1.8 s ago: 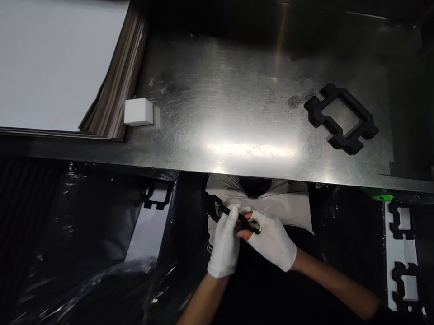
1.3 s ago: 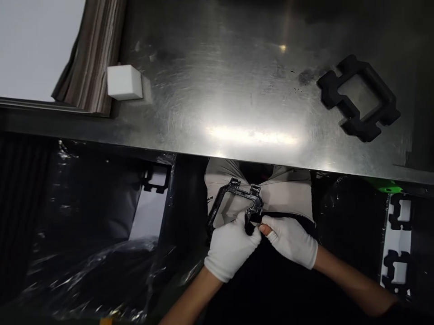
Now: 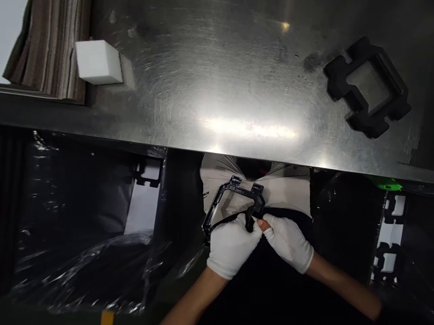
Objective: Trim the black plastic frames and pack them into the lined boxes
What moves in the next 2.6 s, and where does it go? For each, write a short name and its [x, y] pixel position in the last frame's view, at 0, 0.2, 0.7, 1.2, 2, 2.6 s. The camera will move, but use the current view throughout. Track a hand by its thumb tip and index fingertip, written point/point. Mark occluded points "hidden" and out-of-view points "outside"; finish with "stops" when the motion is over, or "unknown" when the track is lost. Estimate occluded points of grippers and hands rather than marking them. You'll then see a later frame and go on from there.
black plastic frame: [234, 209] [231, 205] [233, 178] [240, 99] [201, 116] [188, 182]
slim metal utility knife: [257, 219] [263, 215] [321, 169] [256, 145] [295, 92] [298, 89]
left hand: [255, 220]/[245, 226] [248, 214]/[244, 223] unknown
right hand: [259, 221]/[265, 234] [265, 217]/[268, 229] [323, 177]/[314, 190] [261, 148]/[256, 143] [282, 113]/[278, 88] [266, 150]/[225, 171]

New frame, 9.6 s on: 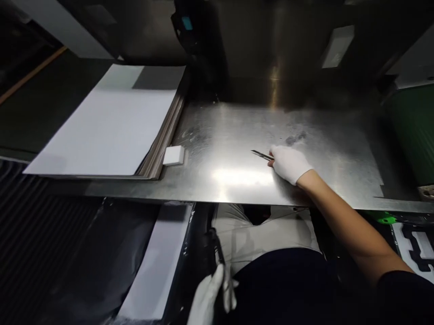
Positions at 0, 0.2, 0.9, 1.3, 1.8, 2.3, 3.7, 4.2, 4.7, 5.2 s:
black plastic frame: [219, 262] [229, 262] [245, 248] [244, 247] [242, 247] [241, 251] [239, 249] [242, 257] [249, 254] [251, 255]
slim metal utility knife: [266, 156] [275, 150] [252, 268] [253, 266] [255, 261] [267, 268] [268, 262] [268, 264] [260, 262] [262, 265]
left hand: [220, 264]/[226, 294] [233, 262]/[245, 260] [256, 277]/[257, 273] [256, 275]/[257, 270] [259, 270]/[257, 274] [260, 273]/[254, 272] [255, 260]/[253, 280] [225, 252]/[253, 282] [235, 254]/[259, 285] [240, 253]/[259, 292]
right hand: [270, 162]/[272, 157] [275, 160]/[279, 163] [253, 265]/[254, 271] [253, 265]/[256, 277] [254, 262]/[257, 273] [266, 266]/[279, 284] [266, 261]/[280, 277] [262, 268]/[277, 276] [256, 265]/[265, 276] [259, 266]/[270, 278]

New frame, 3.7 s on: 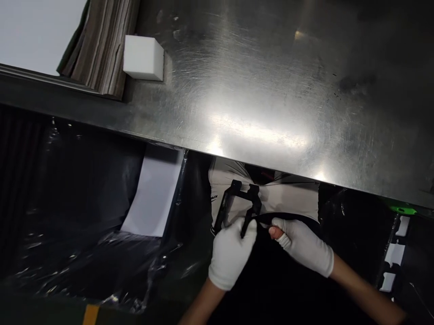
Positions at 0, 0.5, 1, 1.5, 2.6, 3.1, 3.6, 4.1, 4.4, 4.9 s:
black plastic frame: [237, 209] [243, 221] [250, 218] [252, 220] [249, 214] [250, 214] [251, 214] [252, 215] [253, 215] [249, 209]
slim metal utility knife: [269, 227] [269, 229] [258, 224] [260, 226] [261, 225] [259, 222] [260, 221] [262, 220] [264, 218] [265, 216]
left hand: [254, 221]/[248, 237] [224, 212]/[252, 244] [235, 216]/[257, 245] [240, 216]/[256, 252] [244, 216]/[254, 235] [250, 217]/[254, 236] [248, 212]/[254, 234] [250, 214]/[253, 235] [253, 215]/[257, 232] [257, 219]/[253, 232]
right hand: [268, 227]/[278, 241] [263, 233]/[277, 241] [255, 227]/[261, 235] [258, 229]/[267, 238] [258, 227]/[265, 235] [258, 226]/[266, 235] [259, 225]/[267, 233] [260, 223]/[263, 228] [263, 221]/[268, 229] [263, 220]/[271, 228]

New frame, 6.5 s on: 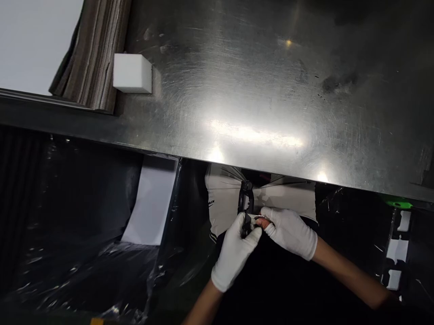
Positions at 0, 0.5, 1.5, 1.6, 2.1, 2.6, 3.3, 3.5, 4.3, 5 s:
black plastic frame: [246, 209] [246, 209] [247, 208] [247, 209] [243, 210] [235, 205] [247, 208] stops
slim metal utility knife: [258, 217] [257, 215] [259, 215] [259, 216] [259, 217] [258, 216] [254, 221] [253, 216] [273, 216] [269, 208]
left hand: [261, 227]/[258, 225] [261, 225]/[259, 222] [262, 227]/[259, 223] [262, 227]/[260, 224] [253, 233]/[252, 229] [244, 232]/[246, 216] [256, 231]/[255, 226] [256, 229]/[255, 225] [255, 221]/[253, 212] [268, 230]/[258, 208]
right hand: [257, 219]/[263, 227] [257, 219]/[261, 225] [259, 219]/[264, 226] [259, 219]/[265, 226] [259, 220]/[267, 228] [257, 219]/[265, 227] [253, 223]/[251, 222] [253, 219]/[253, 221] [269, 220]/[282, 231] [260, 212]/[275, 219]

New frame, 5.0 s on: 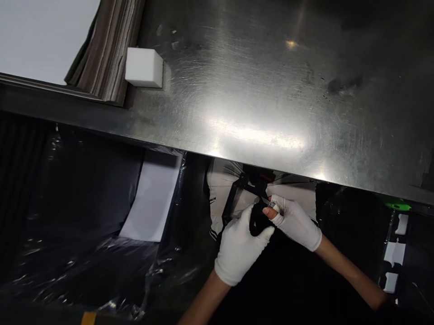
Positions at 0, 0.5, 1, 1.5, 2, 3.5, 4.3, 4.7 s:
slim metal utility knife: [271, 205] [273, 202] [272, 202] [273, 203] [276, 199] [278, 193] [275, 194] [274, 192]
left hand: [269, 227]/[260, 205] [270, 232]/[258, 201] [261, 226]/[257, 205] [259, 221]/[254, 203] [259, 222]/[255, 204] [258, 221]/[257, 203] stops
right hand: [262, 209]/[277, 216] [266, 206]/[279, 213] [264, 206]/[280, 214] [264, 207]/[276, 215] [267, 202]/[275, 212] [268, 195]/[272, 203] [265, 196]/[273, 204] [266, 194]/[277, 203]

